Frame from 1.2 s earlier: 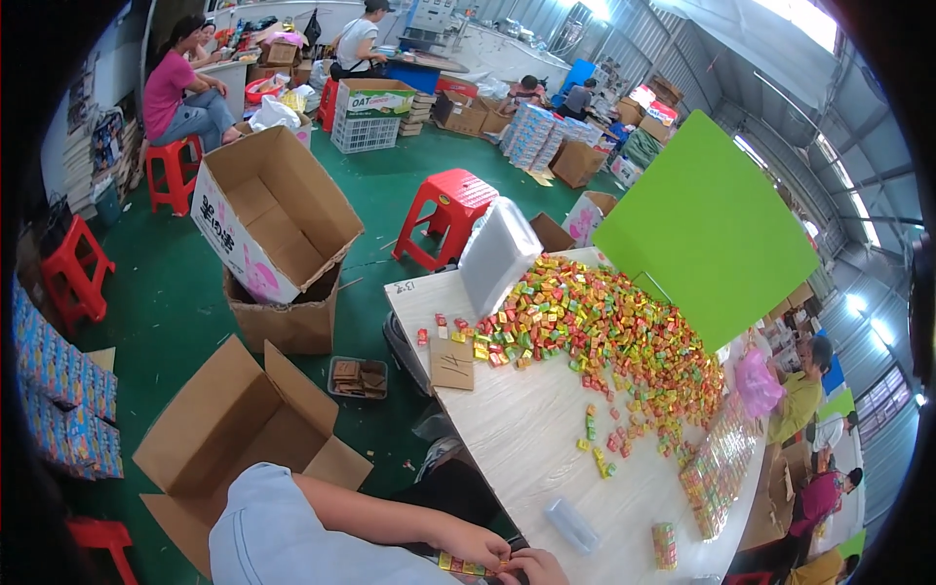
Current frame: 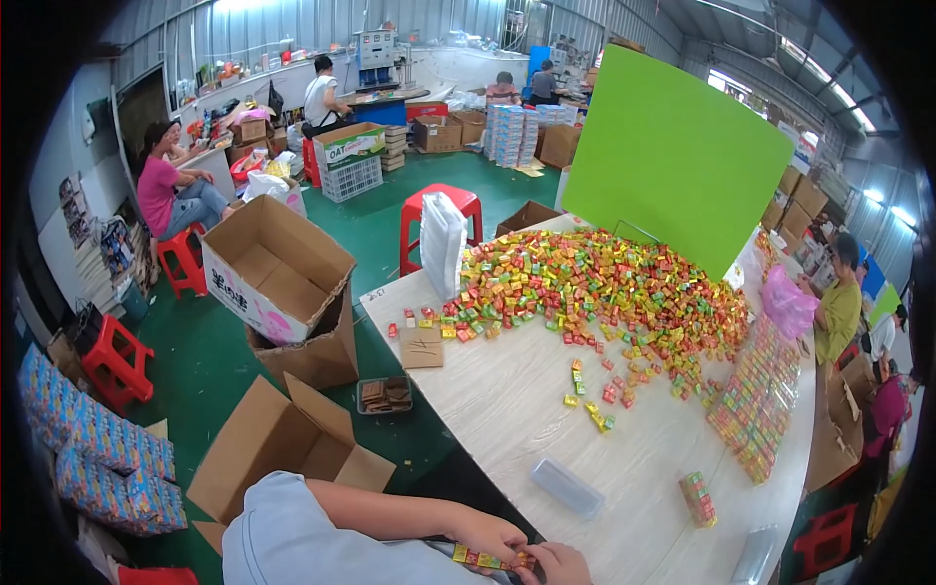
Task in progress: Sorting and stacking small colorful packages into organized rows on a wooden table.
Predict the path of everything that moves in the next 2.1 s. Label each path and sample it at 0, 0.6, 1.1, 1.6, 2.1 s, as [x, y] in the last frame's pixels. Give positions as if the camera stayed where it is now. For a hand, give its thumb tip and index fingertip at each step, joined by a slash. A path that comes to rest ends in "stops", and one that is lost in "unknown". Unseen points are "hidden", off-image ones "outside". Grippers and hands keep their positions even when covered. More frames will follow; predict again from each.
row of small colorful packages: [491, 560] [484, 550] [480, 538] [476, 539] [480, 550]
left hand: [518, 564]/[512, 566] [515, 554]/[509, 558] [509, 539]/[506, 545] [505, 539]/[501, 543] [510, 551]/[503, 550]
right hand: [521, 567]/[527, 550] [517, 557]/[522, 538] [509, 543]/[515, 523] [508, 535]/[516, 525] [519, 541]/[526, 535]

